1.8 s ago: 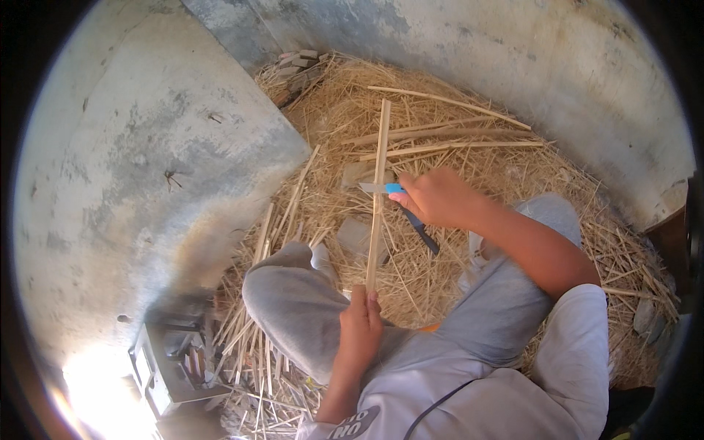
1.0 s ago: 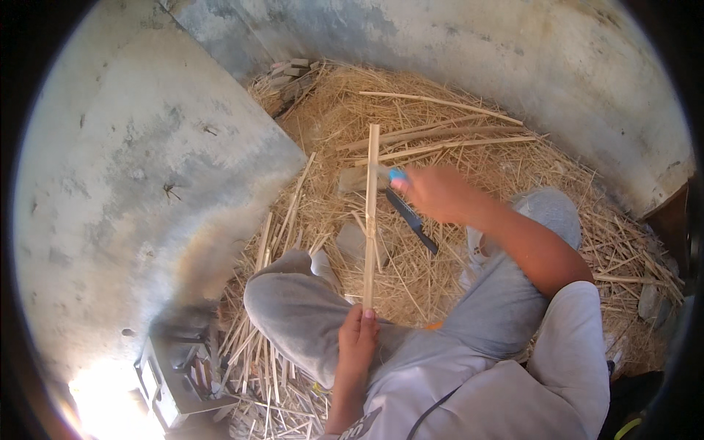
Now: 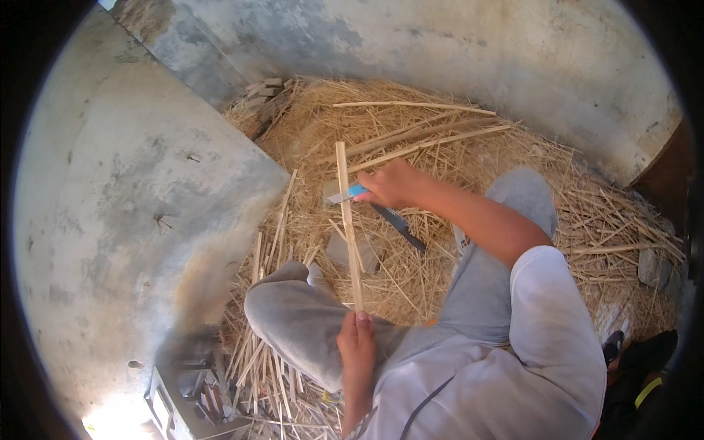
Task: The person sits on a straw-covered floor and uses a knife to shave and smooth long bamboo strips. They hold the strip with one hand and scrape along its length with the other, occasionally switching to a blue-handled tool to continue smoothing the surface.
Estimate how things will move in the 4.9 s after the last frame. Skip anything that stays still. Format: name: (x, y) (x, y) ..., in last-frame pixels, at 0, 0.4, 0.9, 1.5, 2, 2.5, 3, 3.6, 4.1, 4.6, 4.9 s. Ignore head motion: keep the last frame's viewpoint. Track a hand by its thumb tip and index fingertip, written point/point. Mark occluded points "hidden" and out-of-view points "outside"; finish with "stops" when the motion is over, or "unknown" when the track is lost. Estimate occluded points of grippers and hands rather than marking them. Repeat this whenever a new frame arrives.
long bamboo strip: (349, 231) (348, 226) (345, 229) (334, 235) (370, 237) (338, 239) (357, 252) (344, 244) (366, 244) (351, 231) (346, 232)
blue utility knife: (360, 190) (362, 191) (356, 176) (356, 204) (384, 139) (351, 218) (360, 187) (360, 228) (402, 105) (366, 221) (353, 183)
left hand: (360, 312)/(369, 323) (360, 309)/(366, 317) (364, 309)/(369, 320) (353, 324)/(363, 334) (377, 334)/(386, 344) (356, 328)/(368, 338) (369, 329)/(372, 335) (367, 328)/(367, 336) (376, 333)/(376, 339) (358, 320)/(370, 334) (356, 319)/(368, 334)
right hand: (360, 200)/(374, 185) (361, 203)/(370, 194) (364, 179)/(367, 177) (366, 204)/(367, 201) (391, 150)/(396, 152) (365, 218)/(368, 214) (378, 192)/(378, 189) (381, 225)/(384, 223) (411, 117)/(416, 118) (376, 221)/(382, 215) (368, 178)/(372, 177)

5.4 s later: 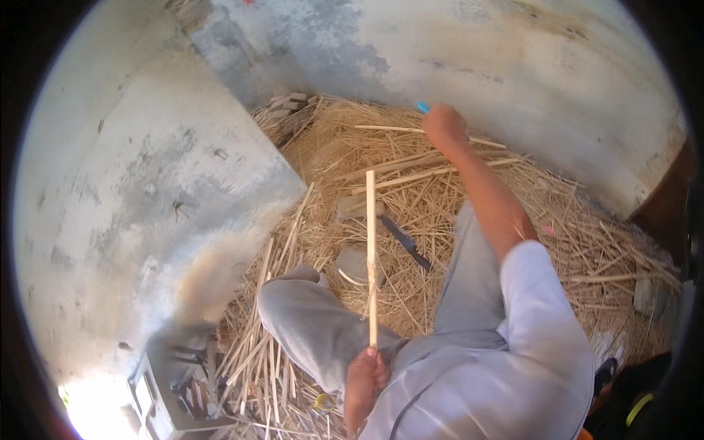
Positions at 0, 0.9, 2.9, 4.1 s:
long bamboo strip: (372, 264) (357, 251) (267, 269) (260, 303)
blue utility knife: (428, 111) (371, 160) (446, 292) (446, 292)
large black knife: (406, 242) (406, 242) (363, 247) (352, 285)
left hand: (369, 348)/(379, 362) (382, 349)/(379, 357) (338, 255)/(334, 256) (172, 311)/(202, 307)
right hand: (428, 121)/(434, 126) (375, 168)/(378, 172) (352, 253)/(354, 262) (343, 270)/(343, 278)

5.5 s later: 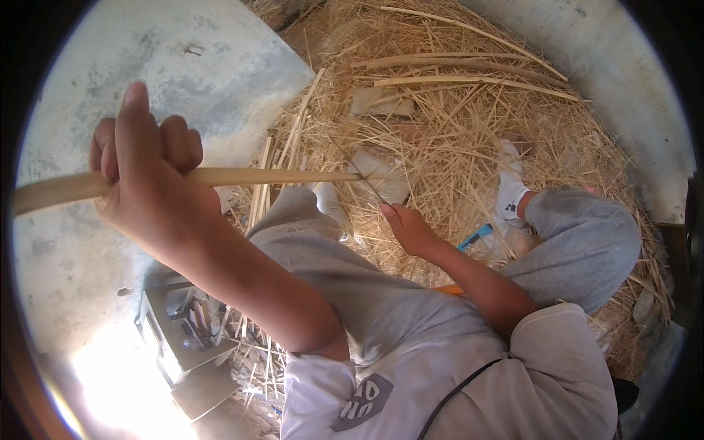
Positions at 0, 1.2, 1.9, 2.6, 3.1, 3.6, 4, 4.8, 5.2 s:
long bamboo strip: (248, 176) (262, 194) (257, 198) (260, 210) (256, 205) (262, 186) (265, 196) (255, 205) (258, 181)
large black knife: (375, 192) (387, 191) (367, 193) (351, 199) (335, 191) (376, 189) (330, 197) (350, 192) (357, 169)
left hand: (140, 90)/(127, 180) (118, 158)/(121, 229) (119, 174)/(124, 223) (120, 207)/(128, 255) (119, 191)/(127, 245) (114, 163)/(120, 215) (119, 175)/(124, 229) (114, 209)/(125, 248) (151, 193)/(153, 227)
right hand: (381, 207)/(387, 222) (386, 204)/(393, 228) (372, 206)/(385, 232) (357, 217)/(373, 230) (357, 213)/(369, 237) (381, 206)/(389, 234) (366, 208)/(378, 234) (361, 213)/(370, 233) (364, 204)/(371, 222)

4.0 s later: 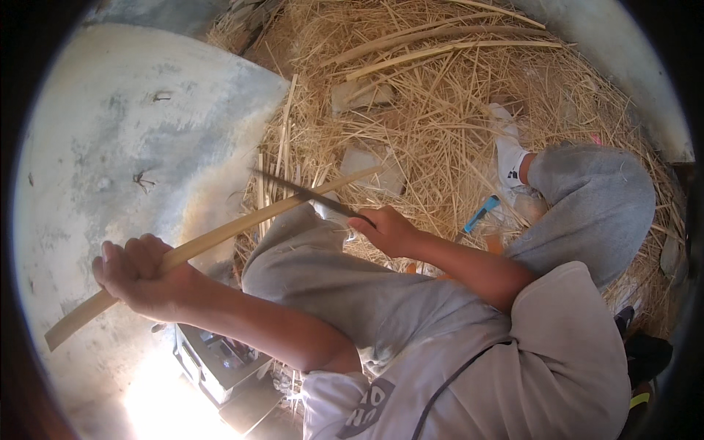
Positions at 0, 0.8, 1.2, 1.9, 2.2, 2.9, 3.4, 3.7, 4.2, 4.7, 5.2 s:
long bamboo strip: (242, 224) (243, 230) (244, 205) (251, 216) (241, 208) (229, 206) (220, 203) (206, 206) (200, 215) (207, 214) (203, 223)
large black knife: (324, 201) (342, 192) (342, 168) (381, 164) (357, 178) (381, 183) (374, 175) (388, 172) (371, 170) (374, 184) (402, 89)
left hand: (110, 240)/(126, 284) (118, 264)/(135, 295) (148, 240)/(157, 270) (66, 318)/(91, 270) (68, 292)/(94, 269) (54, 269)/(98, 255) (53, 269)/(99, 253) (53, 270)/(98, 248) (55, 274)/(101, 253) (54, 271)/(103, 257) (63, 289)/(103, 261)
right hand: (362, 206)/(379, 228) (357, 212)/(371, 229) (356, 203)/(369, 219) (384, 180)/(394, 203) (369, 196)/(383, 213) (387, 193)/(400, 220) (386, 189)/(399, 213) (389, 188)/(396, 215) (387, 183)/(402, 214) (380, 198)/(390, 212) (407, 150)/(402, 188)

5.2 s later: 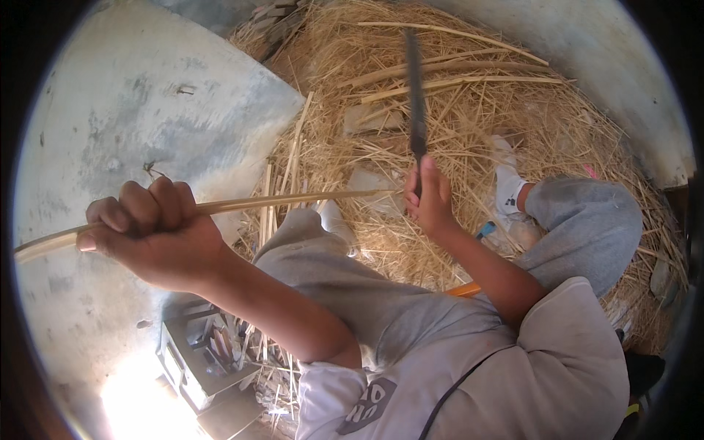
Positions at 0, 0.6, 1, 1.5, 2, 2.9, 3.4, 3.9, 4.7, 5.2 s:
long bamboo strip: (242, 203) (234, 205) (228, 192) (236, 192) (240, 200) (247, 181) (250, 195) (251, 205) (256, 217) (261, 215)
large black knife: (417, 115) (389, 199) (384, 192) (373, 173) (368, 154) (398, 124) (361, 206) (368, 211) (381, 213) (389, 221)
left hand: (75, 238)/(128, 221) (75, 237)/(128, 221) (73, 207)/(127, 201) (72, 215)/(125, 204) (76, 229)/(123, 228) (83, 202)/(135, 202) (61, 226)/(118, 214) (69, 240)/(126, 235) (78, 254)/(122, 253) (74, 258)/(124, 256)
right hand: (417, 171)/(409, 207) (393, 209)/(403, 227) (400, 200)/(408, 229) (394, 191)/(404, 225) (391, 178)/(396, 214) (405, 173)/(405, 209) (380, 221)/(393, 250) (380, 223)/(391, 248) (389, 234)/(399, 252) (396, 230)/(402, 255)

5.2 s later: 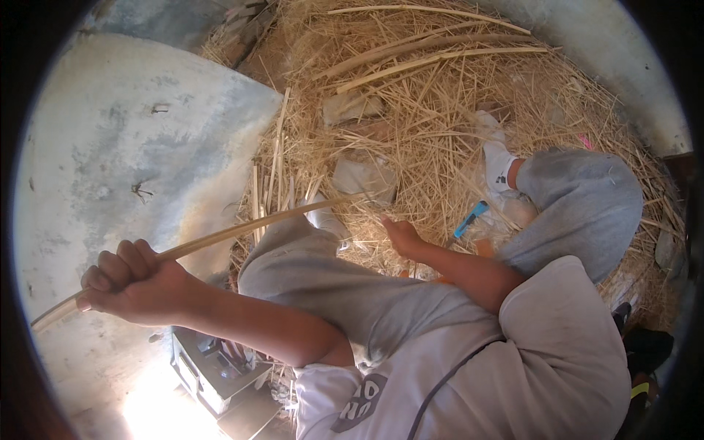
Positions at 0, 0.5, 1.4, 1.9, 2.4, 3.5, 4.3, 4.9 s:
long bamboo strip: (231, 232) (225, 236) (231, 242) (270, 185) (283, 173) (273, 106) (365, 47) (431, 98)
blue utility knife: (470, 218) (470, 218) (470, 218) (462, 226) (451, 222) (319, 309) (390, 34) outside
large black knife: (376, 211) (389, 211) (398, 200) (404, 215) stops
left hand: (75, 300)/(115, 291) (72, 295)/(117, 291) (100, 362)/(109, 337) (142, 317)/(146, 299) (155, 282)/(161, 281) (174, 165)/(208, 143) (390, 153)/(375, 158) (423, 277)/(410, 279)
right hand: (385, 219)/(395, 243) (395, 220)/(405, 242) (417, 211)/(426, 227) (472, 213)/(468, 205) (468, 215)/(465, 207) (342, 144)/(330, 140) (400, 36)/(409, 37) (452, 1)/(453, 3)

